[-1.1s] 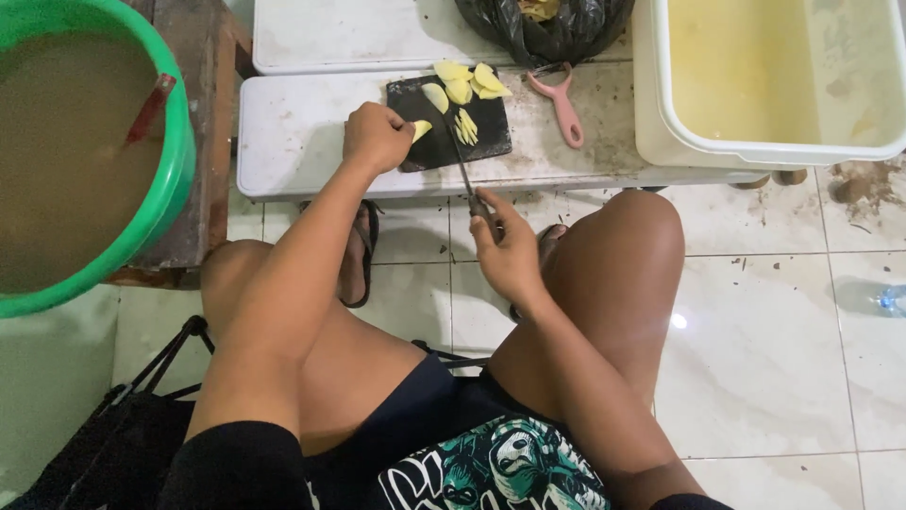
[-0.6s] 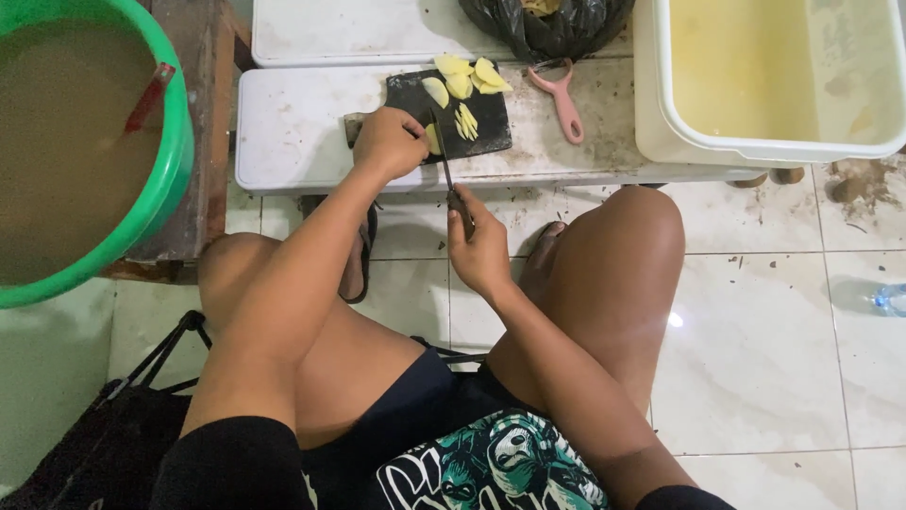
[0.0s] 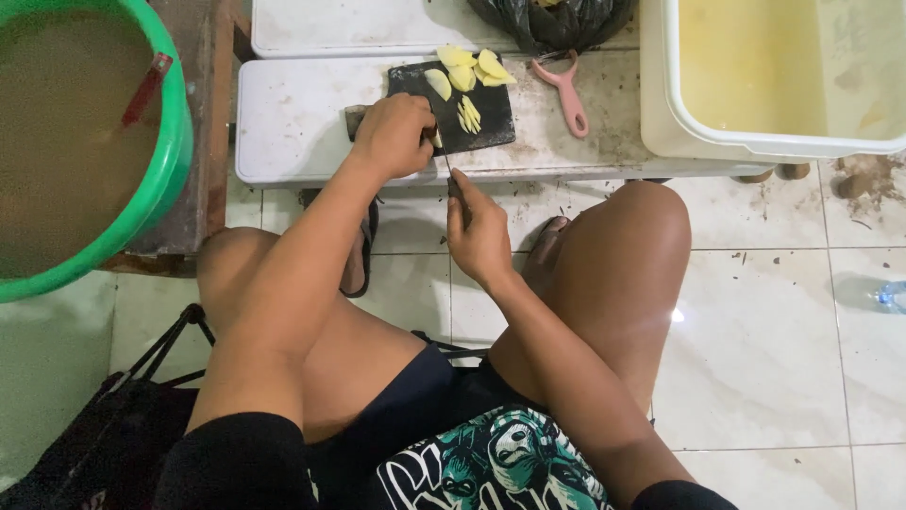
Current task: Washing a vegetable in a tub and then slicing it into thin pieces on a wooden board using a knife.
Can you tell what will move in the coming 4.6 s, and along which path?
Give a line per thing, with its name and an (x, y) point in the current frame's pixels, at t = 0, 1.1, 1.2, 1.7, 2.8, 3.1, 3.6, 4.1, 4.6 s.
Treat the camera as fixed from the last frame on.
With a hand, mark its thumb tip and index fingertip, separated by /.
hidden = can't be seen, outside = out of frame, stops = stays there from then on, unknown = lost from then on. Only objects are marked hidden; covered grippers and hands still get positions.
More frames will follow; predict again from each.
kitchen knife with dark handle: (449, 166) (446, 166) (446, 165) (465, 179) (446, 171) (462, 169) (440, 169) (438, 167) (460, 178)
left hand: (426, 138)/(425, 141) (418, 136)/(414, 148) (415, 136)/(408, 143) (422, 134)/(427, 142) (417, 136)/(406, 144) (416, 135)/(410, 149) (416, 138)/(403, 141) (418, 138)/(404, 145) (420, 133)/(409, 151)
right hand: (455, 199)/(455, 170) (453, 200)/(453, 169) (453, 199)/(454, 171) (473, 221)/(478, 187) (450, 208)/(454, 176) (466, 208)/(470, 177) (446, 208)/(449, 175) (444, 202)/(448, 171) (467, 216)/(470, 184)

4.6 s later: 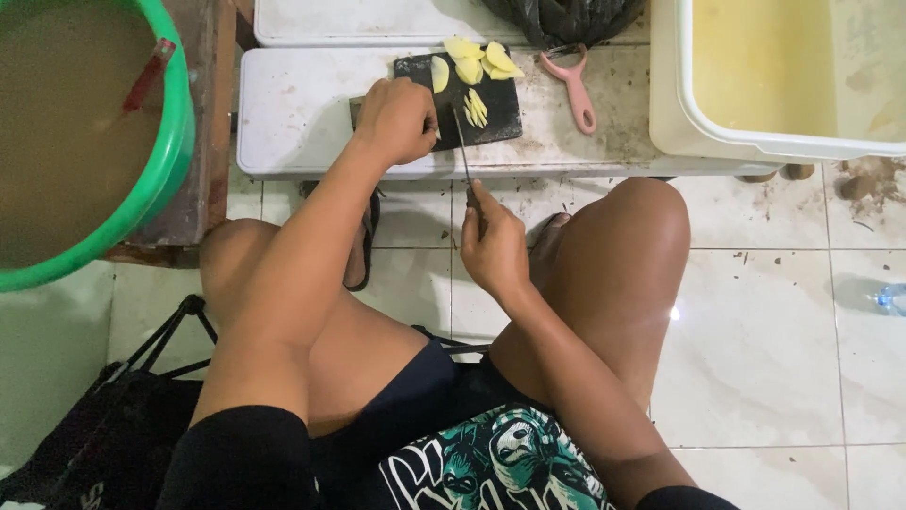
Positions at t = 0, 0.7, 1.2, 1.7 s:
kitchen knife with dark handle: (467, 173) (446, 170) stops
right hand: (473, 212)/(477, 179) (452, 207)/(455, 174) (452, 201)/(456, 171) (460, 213)/(462, 182)

